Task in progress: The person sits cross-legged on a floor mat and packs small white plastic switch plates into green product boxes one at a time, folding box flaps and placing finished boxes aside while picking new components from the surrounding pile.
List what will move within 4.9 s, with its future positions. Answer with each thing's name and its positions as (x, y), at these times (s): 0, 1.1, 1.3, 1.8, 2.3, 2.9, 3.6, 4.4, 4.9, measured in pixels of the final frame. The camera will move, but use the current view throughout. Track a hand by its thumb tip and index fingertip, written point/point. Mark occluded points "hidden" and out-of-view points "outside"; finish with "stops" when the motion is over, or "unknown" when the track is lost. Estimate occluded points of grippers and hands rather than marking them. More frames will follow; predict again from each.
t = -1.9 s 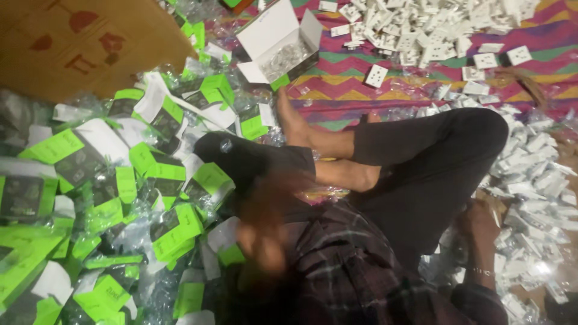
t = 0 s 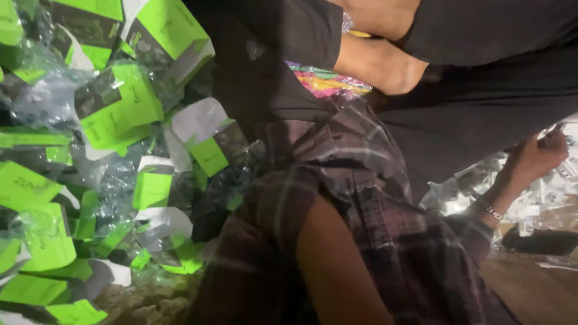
white plastic switch plate: hidden (352, 38) (357, 38) (358, 46) (357, 44) (352, 40) (331, 23) (352, 37) (349, 32)
small metal screwdriver: hidden (382, 55) (371, 52) (374, 48) (378, 43) (364, 45) (347, 46) (373, 41) (374, 37)
left hand: outside (346, 24)/(356, 8) (360, 35)/(362, 11) (358, 37)/(364, 18) (359, 42)/(365, 21) (356, 40)/(360, 18) (330, 23)/(327, 1) (352, 35)/(355, 21) (343, 36)/(345, 19)
right hand: (539, 119)/(532, 142) (386, 67)/(387, 44) (377, 67)/(375, 50) (377, 61)/(376, 42) (375, 57)/(375, 49) (367, 54)/(368, 56) (354, 55)/(352, 55) (370, 45)/(372, 40) (362, 39)/(362, 43)

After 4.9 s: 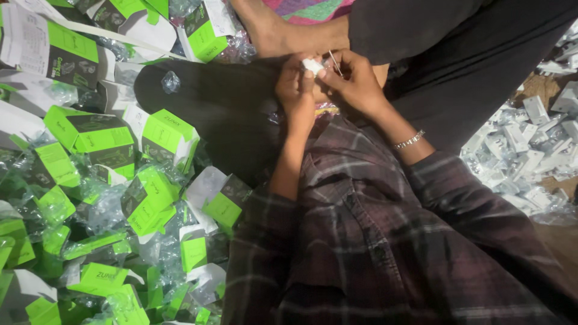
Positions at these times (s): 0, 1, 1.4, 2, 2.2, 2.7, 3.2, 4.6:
white plastic switch plate: (312, 66) (307, 70) (315, 75) (326, 91) (327, 91) (326, 86) (317, 72) (315, 74)
small metal screwdriver: (335, 61) (331, 65) (329, 73) (331, 81) (332, 80) (329, 74) hidden (338, 66)
left hand: (310, 71)/(306, 57) (309, 69)/(303, 51) (314, 70)/(315, 56) (328, 104)/(315, 57) (327, 106)/(315, 58) (328, 100)/(318, 56) (322, 80)/(324, 60) (318, 70)/(322, 62)
right hand: (324, 67)/(327, 69) (324, 74)/(323, 76) (326, 78)/(326, 67) (336, 93)/(327, 73) (335, 98)/(333, 80) (334, 86)/(334, 74) (335, 66)/(340, 59) (328, 78)/(331, 70)

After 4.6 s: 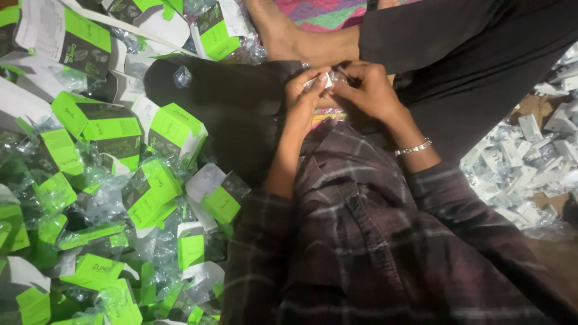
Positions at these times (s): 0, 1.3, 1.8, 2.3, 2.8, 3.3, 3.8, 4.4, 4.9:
white plastic switch plate: (321, 80) (325, 61) (326, 74) hidden hidden hidden hidden hidden hidden
small metal screwdriver: (344, 74) hidden (395, 60) hidden hidden hidden hidden hidden hidden
left hand: (324, 77)/(328, 69) (316, 63)/(321, 52) (303, 64)/(323, 66) (334, 70)/(333, 72) (332, 92)/(331, 82) (123, 207)/(85, 175) (235, 83)/(243, 75) (339, 56)/(344, 56) (340, 58)/(345, 56)
right hand: (334, 85)/(337, 77) (326, 76)/(330, 51) (324, 87)/(325, 69) (397, 7)/(374, 40) (331, 102)/(326, 98) (475, 82)/(476, 70) (462, 101)/(475, 89) (479, 104)/(487, 92) (519, 78)/(520, 73)

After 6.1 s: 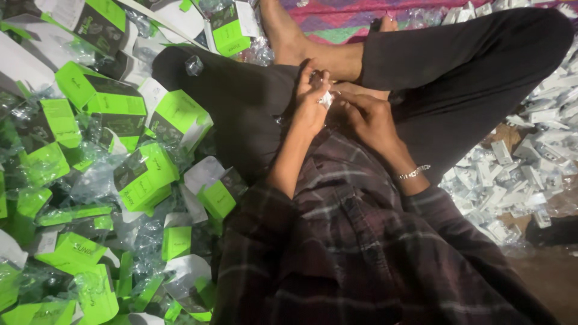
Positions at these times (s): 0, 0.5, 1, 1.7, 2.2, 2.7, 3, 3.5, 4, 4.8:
white plastic switch plate: (325, 99) (328, 104) (326, 103) (323, 102) (325, 85) (322, 83) (327, 83) (321, 92) (317, 92) (322, 96)
small metal screwdriver: hidden hidden hidden (330, 102) (343, 92) (349, 81) (348, 77) (367, 64) (349, 82) (338, 88)
clear plastic wrapper: hidden hidden hidden hidden hidden (335, 84) (341, 84) (348, 80) (335, 92) (330, 99)
left hand: (326, 77)/(317, 56) (322, 78)/(330, 70) (314, 82)/(316, 76) (317, 86)/(321, 73) (329, 86)/(325, 78) (318, 87)/(322, 79) (326, 89)/(326, 76) (318, 88)/(324, 89) (310, 76)/(321, 72) (316, 81)/(328, 83)
right hand: (348, 107)/(342, 93) (341, 111)/(333, 97) (331, 122)/(325, 112) (326, 111)/(330, 109) (333, 97)/(335, 91) (338, 84)/(339, 85) (342, 85)/(339, 87) (355, 78)/(350, 78) (340, 91)/(343, 85) (333, 97)/(336, 88)

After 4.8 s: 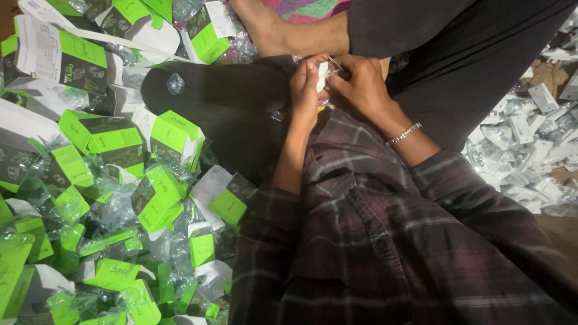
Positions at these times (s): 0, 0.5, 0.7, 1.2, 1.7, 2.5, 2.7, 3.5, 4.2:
white plastic switch plate: (322, 76) (324, 82) (321, 77) (324, 84) (316, 76) (318, 76) (318, 72) (330, 69) (341, 67)
clear plastic wrapper: (331, 78) (334, 74) (335, 73) (334, 70) (333, 66) (329, 69) (330, 69) (337, 71) (405, 113)
left hand: (312, 61)/(327, 60) (310, 64)/(326, 66) (307, 62)/(322, 66) (313, 65)/(325, 75) (302, 61)/(314, 62) (315, 62)/(319, 53) (317, 62)/(322, 54) (327, 59)/(337, 49) (336, 47)/(346, 45)
right hand: (331, 75)/(334, 65) (332, 72)/(332, 63) (329, 76)/(327, 61) (327, 83)/(326, 69) (330, 65)/(334, 69) (333, 66)/(336, 74) (339, 61)/(341, 63) (336, 77)/(340, 69) (385, 108)/(385, 108)

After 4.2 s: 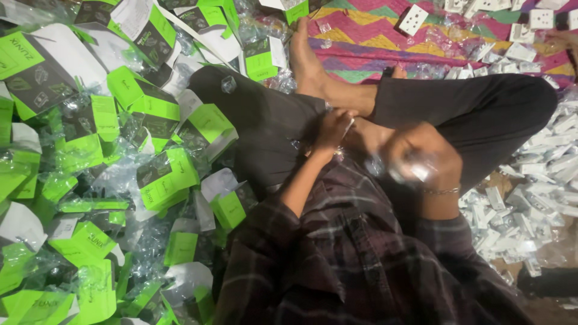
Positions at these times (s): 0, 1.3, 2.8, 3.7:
clear plastic wrapper: (414, 171) (395, 77) hidden hidden
left hand: (351, 109)/(358, 111) (362, 132)/(358, 122) (345, 106)/(353, 117) (349, 100)/(357, 105)
right hand: (400, 161)/(397, 163) (389, 75)/(399, 62) (344, 16)/(338, 25) (330, 8)/(325, 13)

